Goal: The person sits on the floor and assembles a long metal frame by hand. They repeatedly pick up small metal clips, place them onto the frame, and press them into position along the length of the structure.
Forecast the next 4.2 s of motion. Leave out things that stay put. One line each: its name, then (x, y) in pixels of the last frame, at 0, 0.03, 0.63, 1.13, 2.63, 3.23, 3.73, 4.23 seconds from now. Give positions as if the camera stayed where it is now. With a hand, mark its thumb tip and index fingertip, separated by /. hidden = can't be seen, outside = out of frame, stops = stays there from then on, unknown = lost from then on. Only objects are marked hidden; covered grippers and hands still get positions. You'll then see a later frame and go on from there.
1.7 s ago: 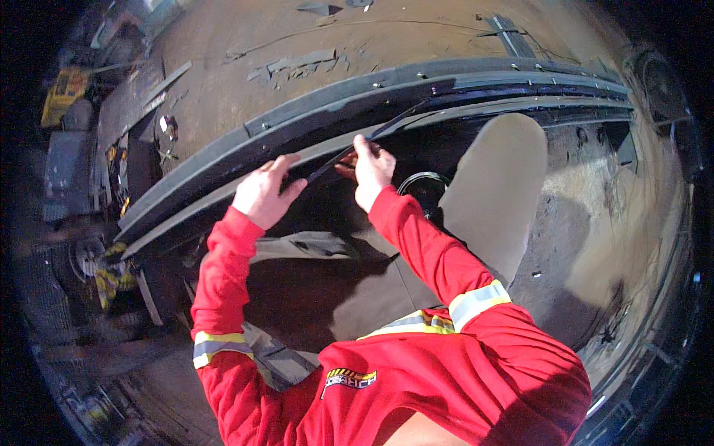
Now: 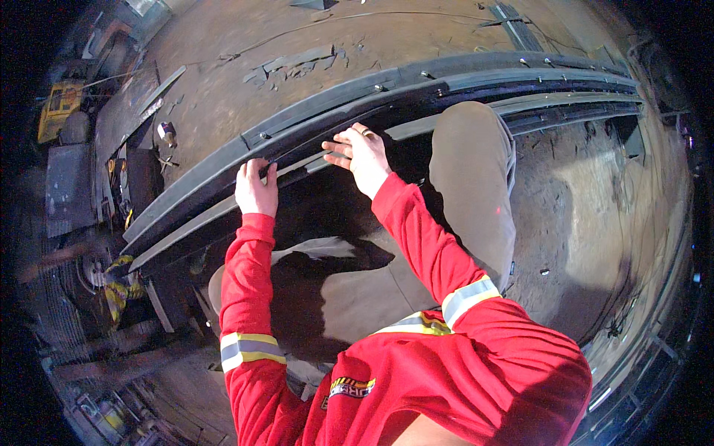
black rubber strip: (346, 125) (343, 126) (330, 130) (325, 129) (360, 108) (380, 112) (365, 115) (366, 117)
left hand: (271, 165)/(262, 165) (271, 164)/(261, 164) (259, 170)/(255, 167) (258, 165)/(253, 164) (323, 126)/(301, 114) (321, 125)/(304, 116) (319, 131)/(303, 123) (315, 129)/(299, 121)
right hand: (343, 132)/(351, 134) (342, 132)/(351, 133) (343, 126)/(345, 129) (342, 124)/(345, 128) (353, 124)/(359, 107) (426, 204)/(430, 200) (422, 220)/(424, 214) (425, 220)/(425, 213)

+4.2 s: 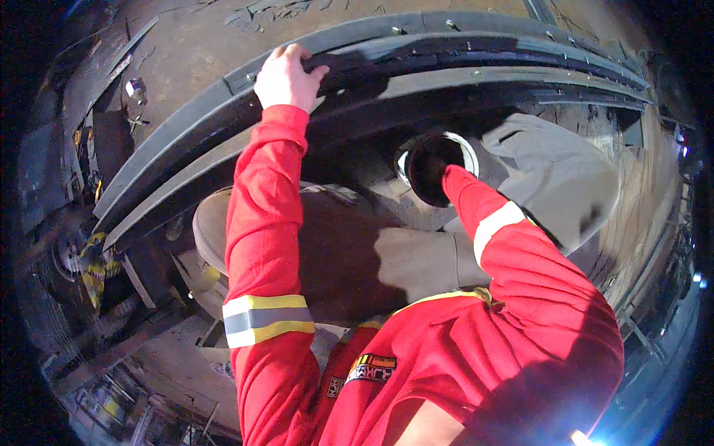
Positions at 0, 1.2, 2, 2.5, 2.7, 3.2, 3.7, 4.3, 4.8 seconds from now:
black rubber strip: (385, 60) (379, 62) (382, 57) (376, 59) (383, 57) (379, 56) (378, 58) (372, 59) (371, 59)
right hand: (423, 177)/(423, 169) (433, 170)/(431, 160) (426, 162)/(426, 156) (415, 164)/(412, 154) (418, 163)/(417, 154) (423, 157)/(423, 152) (419, 156)/(419, 149) (418, 160)/(416, 156) (411, 152)/(417, 146)

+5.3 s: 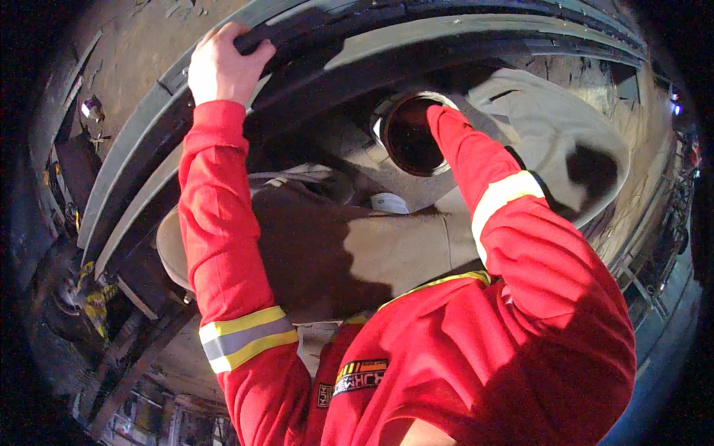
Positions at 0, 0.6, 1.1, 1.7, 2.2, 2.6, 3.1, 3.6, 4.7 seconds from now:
black rubber strip: (329, 20) (346, 15) (341, 18) (340, 19) (337, 18) (335, 17) (327, 19) (331, 18) (337, 17)

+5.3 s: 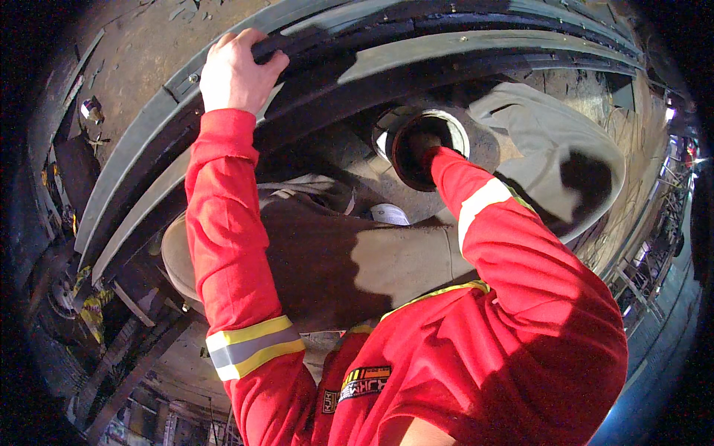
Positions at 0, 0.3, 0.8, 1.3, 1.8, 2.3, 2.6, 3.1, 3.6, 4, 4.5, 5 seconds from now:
small steel bolt: hidden hidden hidden hidden (388, 110) (358, 37) (360, 27) (363, 10) outside stops
small steel bolt: hidden hidden hidden hidden hidden hidden (427, 93) (427, 94) (428, 80) (429, 68) (431, 52) (395, 23)
left hand: (279, 55)/(262, 38) (278, 54)/(260, 38) (284, 48)/(265, 34) (282, 52)/(265, 34) (376, 96)/(366, 116) (364, 40)/(363, 33) (384, 22)/(386, 14) (370, 26)/(372, 15) (355, 69)/(392, 78) (323, 93)/(347, 83) (336, 22)/(328, 36) outside/(288, 7)
right hand: (407, 143)/(408, 136) (408, 135)/(410, 130) (419, 128)/(416, 123) (408, 129)/(403, 125) (402, 122)/(406, 120) (436, 72)/(415, 60) (441, 77)/(430, 65) (444, 78)/(429, 69) (439, 74)/(417, 55) (343, 121)/(336, 93) (413, 49)/(419, 38) (390, 28)/(398, 15)

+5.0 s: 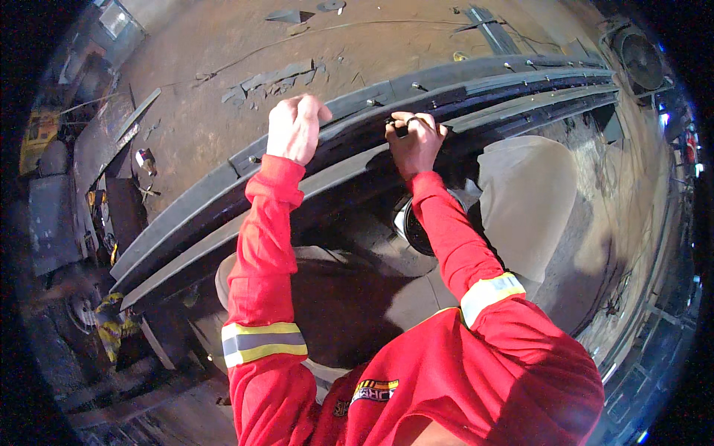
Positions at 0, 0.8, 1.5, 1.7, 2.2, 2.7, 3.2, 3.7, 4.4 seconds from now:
black rubber strip: (366, 120) (366, 120) (366, 120) (366, 120) (366, 120) (366, 120) (366, 120) (366, 120) (388, 111)
left hand: (315, 103)/(320, 116) (325, 117)/(315, 117) (326, 119)/(319, 118) (325, 119)/(318, 118) (325, 120)/(317, 120) (326, 121)/(319, 121) (325, 122)/(318, 122) (325, 124)/(317, 124) (372, 129)/(374, 109)

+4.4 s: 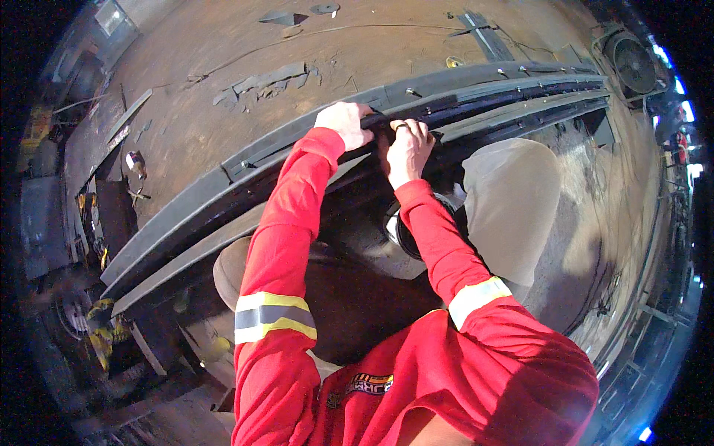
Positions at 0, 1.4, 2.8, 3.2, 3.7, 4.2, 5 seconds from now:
left hand: (367, 135)/(369, 116) (368, 137)/(367, 117) (368, 137)/(366, 116) (368, 136)/(367, 116) (369, 135)/(366, 116) (368, 137)/(365, 117) (361, 114)/(358, 105)

